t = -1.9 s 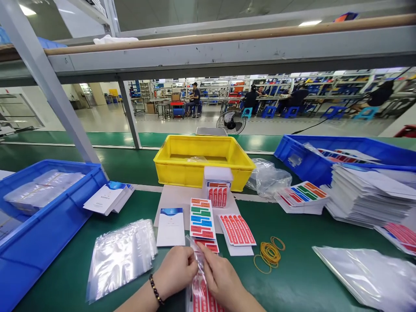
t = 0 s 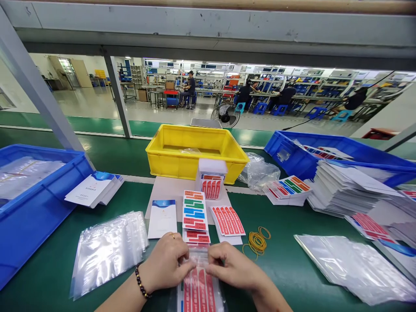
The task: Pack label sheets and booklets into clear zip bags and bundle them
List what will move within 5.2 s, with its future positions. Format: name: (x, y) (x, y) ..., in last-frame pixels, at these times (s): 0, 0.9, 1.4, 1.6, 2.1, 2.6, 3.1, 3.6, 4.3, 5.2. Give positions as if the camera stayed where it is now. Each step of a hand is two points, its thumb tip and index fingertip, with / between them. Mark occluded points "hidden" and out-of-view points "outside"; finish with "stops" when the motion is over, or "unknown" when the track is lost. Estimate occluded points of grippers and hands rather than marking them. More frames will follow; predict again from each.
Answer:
clear zip bag: (198, 282) (191, 290) (219, 287) (216, 286) (219, 292) (218, 292) (229, 287) (228, 281) (227, 280) (223, 276)
white and blue booklet: (162, 218) (159, 223) (188, 245) (189, 262) (192, 268) (192, 270) (178, 264) (174, 267) hidden hidden
multicolored label sheet: (194, 211) (194, 211) (194, 211) (194, 206) (194, 210) (193, 204) (198, 254) (195, 260) (192, 259) (189, 257)
left hand: (192, 264)/(187, 267) (197, 284)/(192, 290) (185, 248)/(193, 234) (189, 263)/(199, 248) (194, 268)/(204, 261) (193, 256)/(203, 261) (185, 229)/(201, 242) (191, 236)/(198, 243) (191, 235)/(197, 240) (190, 235)/(193, 241)
right hand: (207, 264)/(216, 276) (173, 221)/(168, 223) (207, 213)/(200, 217) (201, 199)/(200, 192) (200, 202)/(202, 196) (204, 190)/(206, 194) (210, 224)/(211, 229) (236, 215)/(239, 222) (234, 223)/(237, 219) (236, 223)/(227, 220)

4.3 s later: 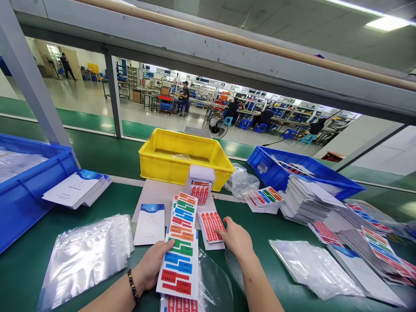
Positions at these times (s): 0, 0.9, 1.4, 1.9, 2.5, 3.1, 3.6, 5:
clear zip bag: (211, 282) (208, 278) (214, 272) (186, 288) (184, 289) (183, 292) (184, 292) (191, 286)
multicolored label sheet: (179, 263) (176, 260) (166, 273) (178, 238) (180, 239) (180, 241) (180, 240) (180, 291)
red label sheet: (212, 226) (211, 225) (178, 241) (197, 235) (198, 236) (196, 241) (198, 240) (205, 286)
left hand: (180, 238)/(184, 244) (178, 238)/(181, 245) (175, 234)/(184, 240) (181, 254)/(183, 252) (184, 263)/(183, 268) (183, 263)/(183, 269) (184, 260)/(181, 267) (182, 269)/(179, 267)
right hand: (219, 228)/(222, 224) (221, 227)/(213, 224) (179, 269)/(174, 269) unknown

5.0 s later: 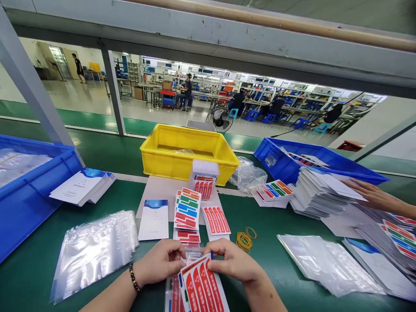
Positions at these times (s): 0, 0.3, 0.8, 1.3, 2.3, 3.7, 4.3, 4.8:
clear zip bag: (195, 282) (189, 284) (189, 285) (189, 291) (191, 280) (185, 282) (183, 288) (183, 288)
multicolored label sheet: (183, 286) (200, 225) (189, 233) (181, 265) (176, 285) hidden hidden hidden
red label sheet: (203, 288) (214, 219) (204, 231) (191, 249) (194, 287) (178, 288) (182, 301) (182, 301)
left hand: (186, 264)/(183, 263) (184, 263)/(183, 271) (186, 256)/(185, 263) (185, 246)/(183, 253) (187, 246)/(179, 250) (165, 223)/(170, 227) (130, 231)/(133, 238) (104, 256)/(97, 271)
right hand: (207, 267)/(206, 266) (228, 217)/(226, 217) (217, 223)/(215, 222) (200, 234)/(197, 223) (193, 248)/(193, 249) (171, 298)/(167, 260) outside/(165, 264) (172, 263)/(166, 264)

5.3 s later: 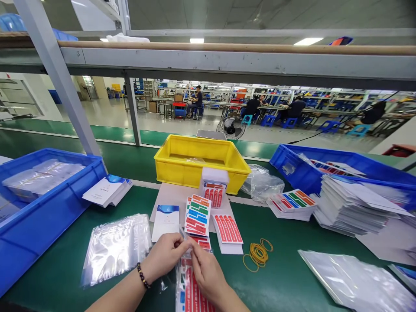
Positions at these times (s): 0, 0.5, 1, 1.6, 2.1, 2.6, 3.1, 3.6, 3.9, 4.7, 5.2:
clear zip bag: (174, 267) (177, 265) (188, 270) (192, 279) (190, 288) (192, 273) (190, 288) (209, 277) (215, 281) (218, 281) (212, 282)
white and blue booklet: (166, 222) (166, 222) (166, 222) (166, 222) (164, 223) (178, 227) (191, 259) (190, 259) (176, 271) hidden hidden
multicolored label sheet: (198, 215) (198, 215) (198, 215) (198, 215) (198, 215) (198, 215) (198, 213) (213, 228) (192, 259) (190, 257) (186, 272)
red label sheet: (228, 229) (228, 229) (228, 229) (228, 229) (228, 229) (228, 229) (228, 229) (228, 229) (228, 229) (226, 224) (189, 245)
left hand: (189, 241)/(182, 254) (191, 245)/(185, 257) (183, 244)/(176, 251) (185, 262)/(181, 267) (192, 293)/(186, 298) (163, 224)/(192, 234) (189, 261)/(200, 248) (186, 236)/(198, 242) (192, 244)/(199, 246) (192, 241)/(195, 242) (189, 238)/(196, 242)
right hand: (192, 254)/(184, 237) (192, 250)/(191, 263) (186, 254)/(187, 243) (199, 270)/(211, 278) (171, 239)/(165, 232) (195, 230)/(184, 228) (205, 202)/(208, 200) (219, 206)/(221, 212) (200, 230)/(201, 234) (234, 220)/(239, 229) (197, 241)/(204, 251)

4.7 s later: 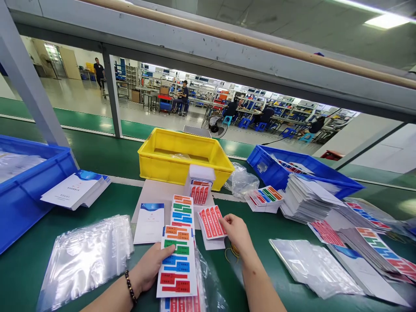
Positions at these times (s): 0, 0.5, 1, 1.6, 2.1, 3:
clear zip bag: (207, 284) (201, 287) (185, 289) (184, 291) (178, 285) (181, 286)
multicolored label sheet: (177, 260) (173, 278) (179, 247) (177, 238) (158, 292) (163, 286)
red label sheet: (212, 222) (176, 249) (191, 237) (191, 241) (177, 288) (183, 288)
left hand: (181, 244)/(183, 243) (177, 241)/(184, 243) (184, 263)/(187, 262) (181, 260)/(181, 264) (179, 249)/(177, 253) (180, 252)/(175, 259)
right hand: (219, 217)/(224, 225) (185, 244)/(191, 252) (203, 226)/(205, 228) (202, 227)/(205, 231) (187, 266)/(185, 267) (185, 254)/(187, 260)

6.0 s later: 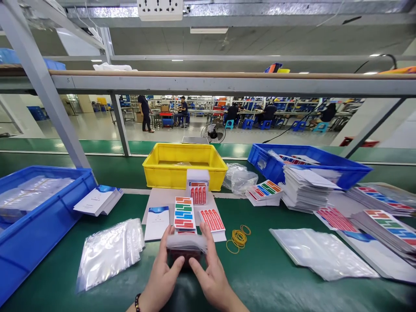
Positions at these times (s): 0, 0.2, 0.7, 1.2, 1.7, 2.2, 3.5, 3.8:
stack of bagged label sets: (187, 248) (187, 246) (208, 203) (200, 193) stops
clear zip bag: (110, 253) (110, 253) (110, 253) (110, 253) (110, 253) (110, 253) (134, 253) (168, 269)
left hand: (179, 252)/(170, 226) (177, 254)/(174, 231) (194, 205)/(200, 196) (196, 193)/(194, 193) (192, 191)/(191, 190) (191, 172)/(188, 171) (142, 246)/(135, 257) (176, 244)/(166, 258)
right hand: (196, 255)/(207, 225) (196, 260)/(199, 228) (210, 206)/(205, 205) (206, 199)/(203, 193) (203, 198)/(205, 190) (203, 179)/(206, 173) (176, 241)/(171, 247) (180, 244)/(171, 237)

